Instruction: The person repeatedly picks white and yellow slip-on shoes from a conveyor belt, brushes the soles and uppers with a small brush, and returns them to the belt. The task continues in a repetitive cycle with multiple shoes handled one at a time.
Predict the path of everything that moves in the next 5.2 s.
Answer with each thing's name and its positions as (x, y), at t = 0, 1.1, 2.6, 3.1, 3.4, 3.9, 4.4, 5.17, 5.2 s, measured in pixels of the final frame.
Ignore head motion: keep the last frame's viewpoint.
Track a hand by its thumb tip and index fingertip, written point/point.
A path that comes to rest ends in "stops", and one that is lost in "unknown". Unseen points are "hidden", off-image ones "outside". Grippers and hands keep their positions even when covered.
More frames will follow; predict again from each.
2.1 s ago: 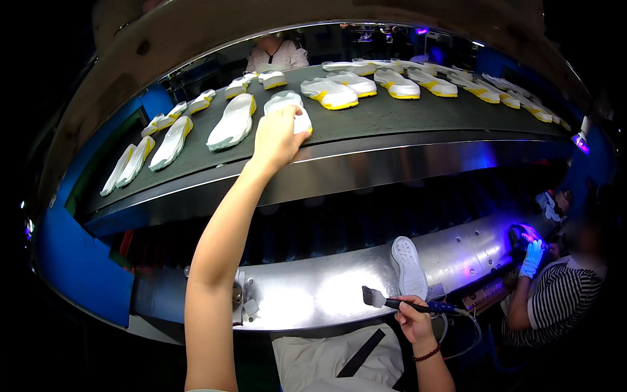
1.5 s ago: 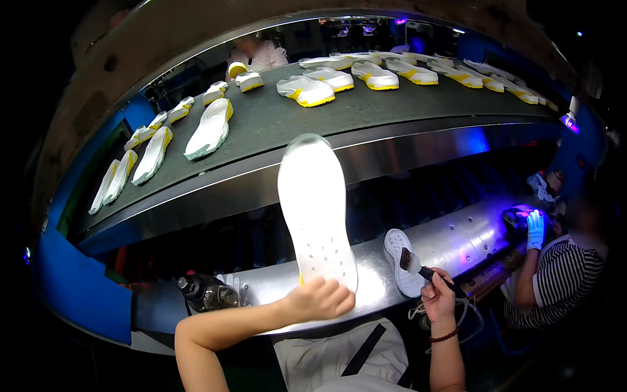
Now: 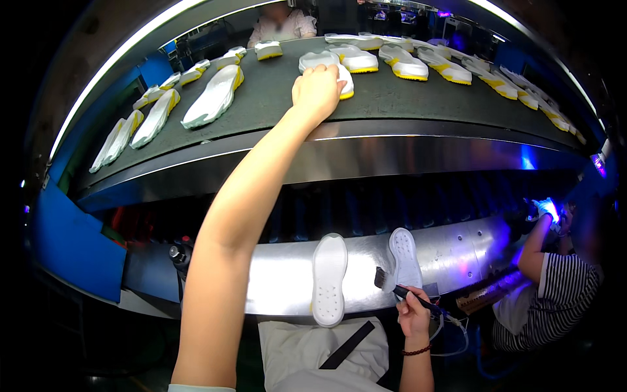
black-handled brush with tube: (408, 295) (433, 286) (345, 321) (350, 294) (353, 302) (357, 315) (339, 322) (364, 326) (359, 310)
white and yellow shoe sole: (327, 74) (340, 131) (308, 300) (315, 300) (301, 282) (272, 265) (278, 248) (324, 252) (331, 255)
left hand: (345, 84)/(333, 79) (328, 176)/(336, 151) (272, 285)/(309, 275) (273, 279)/(321, 269) (254, 273)/(295, 251) (224, 262)/(274, 235) (246, 276)/(301, 248) (288, 273)/(316, 261) (293, 273)/(318, 264)
right hand: (409, 295)/(410, 289) (439, 289)/(439, 281) (336, 327)/(333, 320) (339, 306)/(335, 294) (345, 318)/(340, 306) (354, 329)/(349, 316) (334, 333)/(330, 320) (355, 331)/(347, 322) (353, 332)/(345, 323)

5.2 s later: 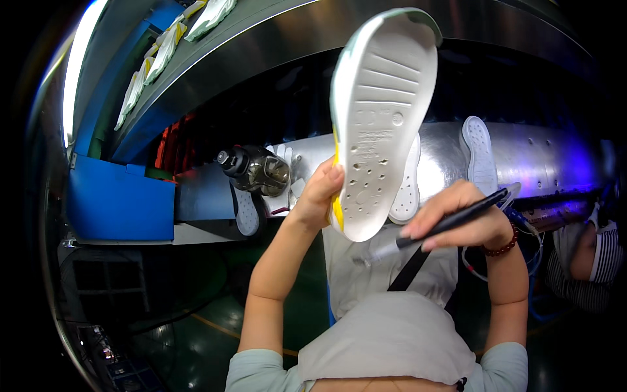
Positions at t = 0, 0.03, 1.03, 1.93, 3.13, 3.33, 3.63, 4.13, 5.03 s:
black-handled brush with tube: (431, 230) (426, 207) (445, 226) (418, 193) (434, 232) (434, 205) (420, 232) (430, 201) (434, 223)
white and yellow shoe sole: (380, 127) (389, 131) (378, 194) (376, 182) (330, 154) (336, 140) (360, 119) (391, 122) (407, 190)
left hand: (335, 159)/(372, 144) (342, 159)/(375, 148) (325, 179)/(353, 182) (329, 161)/(378, 142) (268, 154)/(319, 117) (264, 157)/(320, 112) (306, 179)/(354, 146) (327, 174)/(367, 150) (379, 186)/(391, 182)
right hand: (420, 237)/(410, 224) (418, 237)/(408, 224) (441, 239)/(434, 232) (413, 206)/(410, 193) (429, 239)/(424, 226) (439, 215)/(438, 197) (417, 240)/(414, 223) (424, 229)/(418, 215) (430, 237)/(424, 231)

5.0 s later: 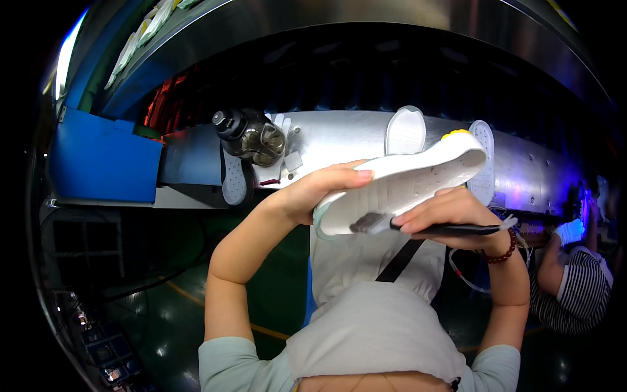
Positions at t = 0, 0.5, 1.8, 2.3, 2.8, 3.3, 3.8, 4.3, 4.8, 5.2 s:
black-handled brush with tube: (423, 226) (445, 238) (424, 216) (411, 174) (406, 164) (403, 168) (406, 167) (414, 168) (429, 150) (395, 177)
white and yellow shoe sole: (400, 186) (382, 193) (395, 171) (388, 164) (386, 162) (384, 163) (385, 164) (385, 163) (376, 163) (375, 170)
left hand: (370, 179)/(384, 174) (346, 183)/(360, 180) (352, 192)/(368, 163) (365, 187)/(373, 158) (361, 181)/(369, 157) (361, 184)/(368, 161) (360, 186)/(366, 163) (356, 185)/(362, 162) (345, 177)/(363, 167) (347, 180)/(369, 173)
right hand: (417, 241)/(412, 234) (438, 236)/(430, 232) (417, 219)/(410, 211) (395, 163)/(394, 179) (396, 149)/(394, 171) (398, 149)/(394, 170) (401, 149)/(395, 167) (415, 146)/(409, 163) (418, 151)/(420, 141) (384, 187)/(394, 164)

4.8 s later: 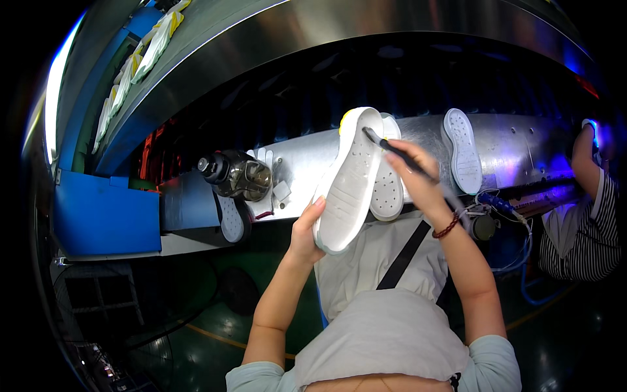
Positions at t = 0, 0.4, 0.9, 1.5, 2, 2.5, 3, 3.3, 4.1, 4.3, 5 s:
black-handled brush with tube: (400, 155) (371, 190) (425, 187) (459, 162) (445, 166) (452, 173) (468, 181) (461, 182) (463, 181) (465, 180) (479, 179)
white and yellow shoe sole: (350, 180) (350, 187) (336, 178) (331, 182) (343, 182) (187, 6) (195, 11) stops
white and yellow shoe sole: hidden hidden hidden outside outside outside outside outside outside (300, 6) (339, 108)
left hand: (323, 200)/(340, 186) (325, 203)/(346, 190) (283, 209)/(311, 193) (273, 241)/(297, 209) (282, 234)/(305, 208) (155, 62)/(193, 21) outside outside (322, 38)/(305, 17) (336, 101)/(323, 97) (352, 217)/(351, 210)
right hand: (388, 159)/(389, 148) (362, 201)/(368, 177) (465, 178)/(437, 178) (486, 168)/(468, 160) (455, 163)/(442, 157) (465, 167)/(451, 164) (474, 180)/(465, 176) (464, 192)/(458, 192) (472, 174)/(459, 171) (475, 174)/(461, 171) (489, 176)/(477, 171)

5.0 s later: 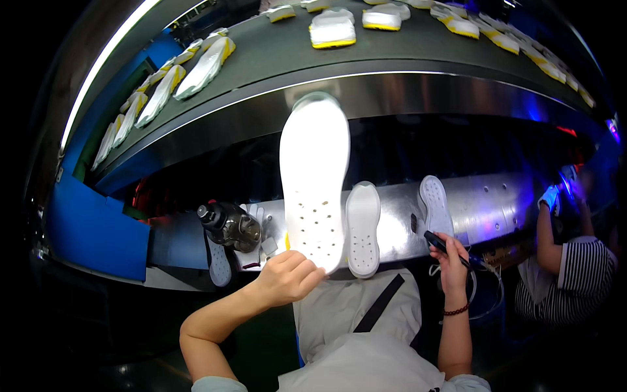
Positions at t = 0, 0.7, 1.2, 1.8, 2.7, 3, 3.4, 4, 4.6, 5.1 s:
black-handled brush with tube: (439, 243) (435, 235) (442, 239) (441, 236) (410, 244) (407, 240) (400, 217) (389, 287) (398, 221) (383, 254)
white and yellow shoe sole: (315, 184) (336, 222) stops
white and yellow shoe sole: (332, 28) (332, 28) (327, 35) (300, 105) (328, 252) (352, 249) (364, 256) (337, 236) (359, 248) (351, 239)
left hand: (319, 279)/(318, 272) (337, 180)/(335, 163) (327, 55)/(310, 43) (252, 179)/(279, 147) (290, 239)/(321, 224) (312, 236)/(344, 221) (324, 239)/(374, 231) (299, 225)/(339, 211) (317, 229)/(369, 219) (302, 227)/(348, 205)
right hand: (448, 240)/(438, 235) (448, 231)/(436, 228) (439, 241)/(439, 231) (436, 237)/(437, 228) (403, 247)/(401, 236) (404, 243)/(399, 233) (397, 219)/(394, 210) (378, 289)/(374, 280) (386, 237)/(380, 224) (380, 262)/(372, 249)

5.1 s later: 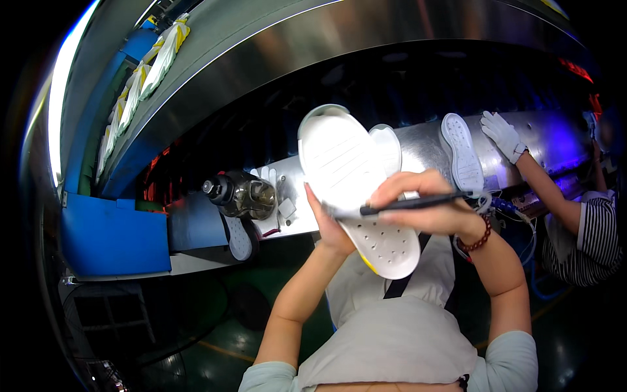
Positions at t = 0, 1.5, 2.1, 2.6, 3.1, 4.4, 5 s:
black-handled brush with tube: (394, 206) (393, 234) (412, 228) (426, 221) (438, 242) (404, 263) (411, 239)
white and yellow shoe sole: (357, 191) (310, 142) (363, 147) (378, 195) (359, 206) (342, 186) (318, 180)
left hand: (300, 184)/(349, 153) (275, 181)/(336, 137) (317, 174)/(353, 160) (340, 208)/(370, 193) (305, 202)/(338, 198) (296, 176)/(337, 152) (262, 183)/(300, 145)
right hand: (391, 215)/(380, 200) (391, 241)/(383, 225) (407, 242)/(396, 231) (417, 243)/(404, 235) (433, 247)/(424, 241) (397, 253)/(392, 249) (407, 244)/(400, 233)

